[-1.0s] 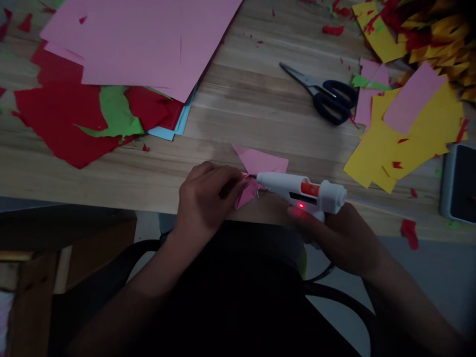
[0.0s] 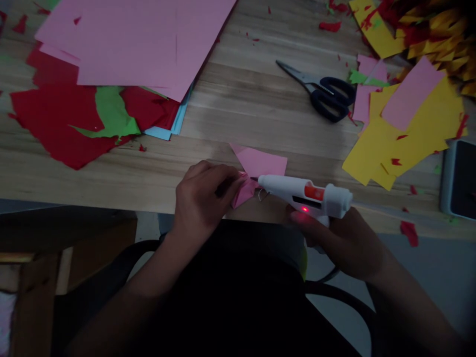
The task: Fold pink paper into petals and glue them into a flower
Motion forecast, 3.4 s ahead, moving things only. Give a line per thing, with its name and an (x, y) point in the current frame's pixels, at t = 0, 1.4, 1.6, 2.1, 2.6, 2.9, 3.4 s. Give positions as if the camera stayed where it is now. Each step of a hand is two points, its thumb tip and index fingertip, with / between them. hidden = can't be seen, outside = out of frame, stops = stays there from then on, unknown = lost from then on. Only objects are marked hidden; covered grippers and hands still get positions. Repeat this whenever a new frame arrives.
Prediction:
white hot glue gun: (306, 196) hidden (299, 192) stops

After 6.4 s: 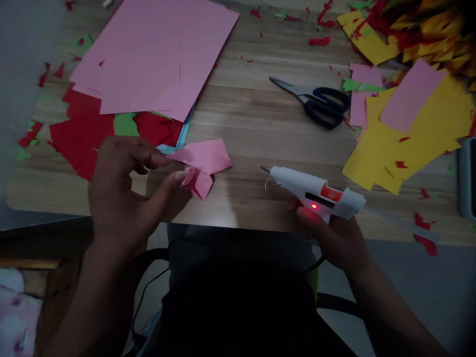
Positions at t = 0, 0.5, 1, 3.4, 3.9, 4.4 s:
white hot glue gun: (316, 194) (321, 197) (326, 200) (303, 202) (301, 199) hidden
folded pink paper piece: (202, 166) (202, 171) (237, 178) (251, 188) stops
left hand: (183, 175)/(165, 165) (193, 192)/(176, 164) (228, 213)/(230, 174) (229, 204)/(239, 197) stops

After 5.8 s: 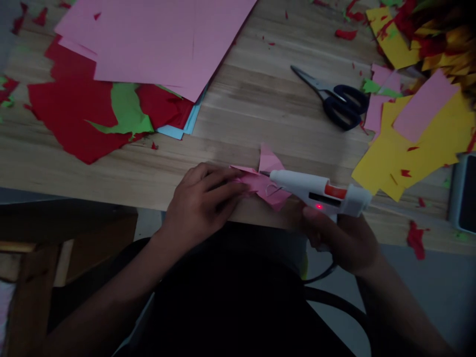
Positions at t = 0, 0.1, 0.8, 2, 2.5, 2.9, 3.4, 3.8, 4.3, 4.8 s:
white hot glue gun: hidden (329, 191) (336, 191) (291, 198) (291, 187) (285, 188) (308, 190) (291, 201) (290, 204) (344, 201)
left hand: (239, 197)/(249, 188) (238, 195)/(246, 185) (242, 191)/(250, 189) (243, 191)/(243, 185) (241, 192)/(241, 192) (242, 194)/(241, 192) (242, 192)/(241, 192) (242, 193)/(241, 191) (243, 192)/(240, 191) (245, 194)/(247, 170)

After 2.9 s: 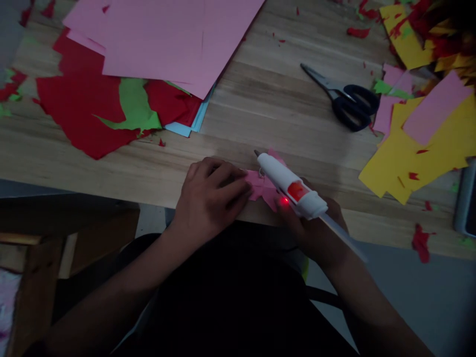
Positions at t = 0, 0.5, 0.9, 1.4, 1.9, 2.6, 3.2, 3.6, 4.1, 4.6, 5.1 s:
white hot glue gun: (292, 187) (316, 191) (298, 201) (297, 204) (354, 202) (337, 199) (291, 196) (299, 195) (291, 185) (277, 182) (278, 184)
folded pink paper piece: (263, 185) (269, 185) (268, 184) (267, 185) (272, 190) (248, 188) (236, 207) (243, 207) (248, 204) (244, 206) (244, 206)
left hand: (249, 192)/(247, 190) (248, 191)/(247, 191) (248, 191)/(247, 190) (249, 191)/(246, 190) (251, 193)/(254, 169) (230, 178)/(226, 164) (223, 170)/(229, 167) (219, 169)/(225, 170) (226, 173)/(229, 168) (220, 169)/(226, 169) (219, 167)/(225, 168)
right hand: (279, 199)/(281, 195) (297, 203)/(290, 201) (286, 213)/(286, 207) (286, 218)/(285, 210) (319, 208)/(306, 204) (310, 217)/(302, 208) (280, 214)/(281, 220) (284, 212)/(287, 222) (275, 203)/(271, 200) (265, 201)/(265, 197) (262, 202)/(278, 217)

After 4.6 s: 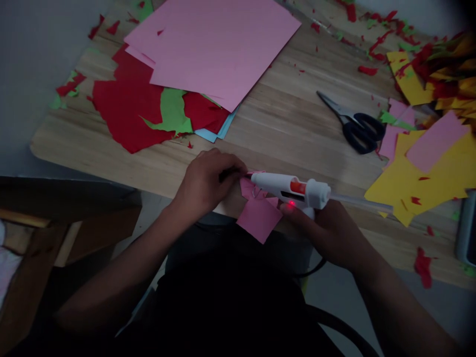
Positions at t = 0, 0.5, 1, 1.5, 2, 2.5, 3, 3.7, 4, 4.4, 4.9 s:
white hot glue gun: (292, 190) (292, 192) (300, 198) (305, 201) (309, 197) (315, 192) (311, 193) (306, 195) (310, 198) (316, 195) (332, 186)
folded pink paper piece: (258, 209) (258, 209) (261, 210) (262, 210) (264, 209) (268, 207) (273, 204) (270, 204) (271, 204) (272, 203) (276, 198)
left hand: (240, 173)/(245, 174) (239, 172)/(244, 173) (241, 173)/(244, 173) (244, 176)/(243, 175) (247, 180)/(248, 174) (250, 176)/(246, 174) stops
right hand: (281, 205)/(278, 203) (279, 206)/(290, 223) (287, 212)/(294, 223) (293, 214)/(295, 227) (295, 210)/(290, 222) (299, 205)/(300, 224) unknown

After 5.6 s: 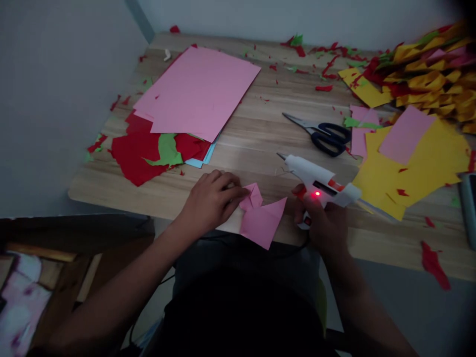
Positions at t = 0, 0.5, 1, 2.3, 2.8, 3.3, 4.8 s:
white hot glue gun: (321, 182) (355, 194) (117, 165) hidden (55, 151) stops
folded pink paper piece: (260, 214) (259, 212) (259, 212) (256, 209) (253, 188) (261, 177) (262, 172)
left hand: (241, 198)/(247, 194) (229, 181)/(228, 183) (102, 228)/(39, 193) unknown
right hand: (301, 192)/(293, 195) (347, 207)/(324, 195) (99, 226)/(73, 158) (265, 272)/(257, 253) (262, 188)/(246, 180) (273, 180)/(266, 172) (269, 171)/(272, 159)

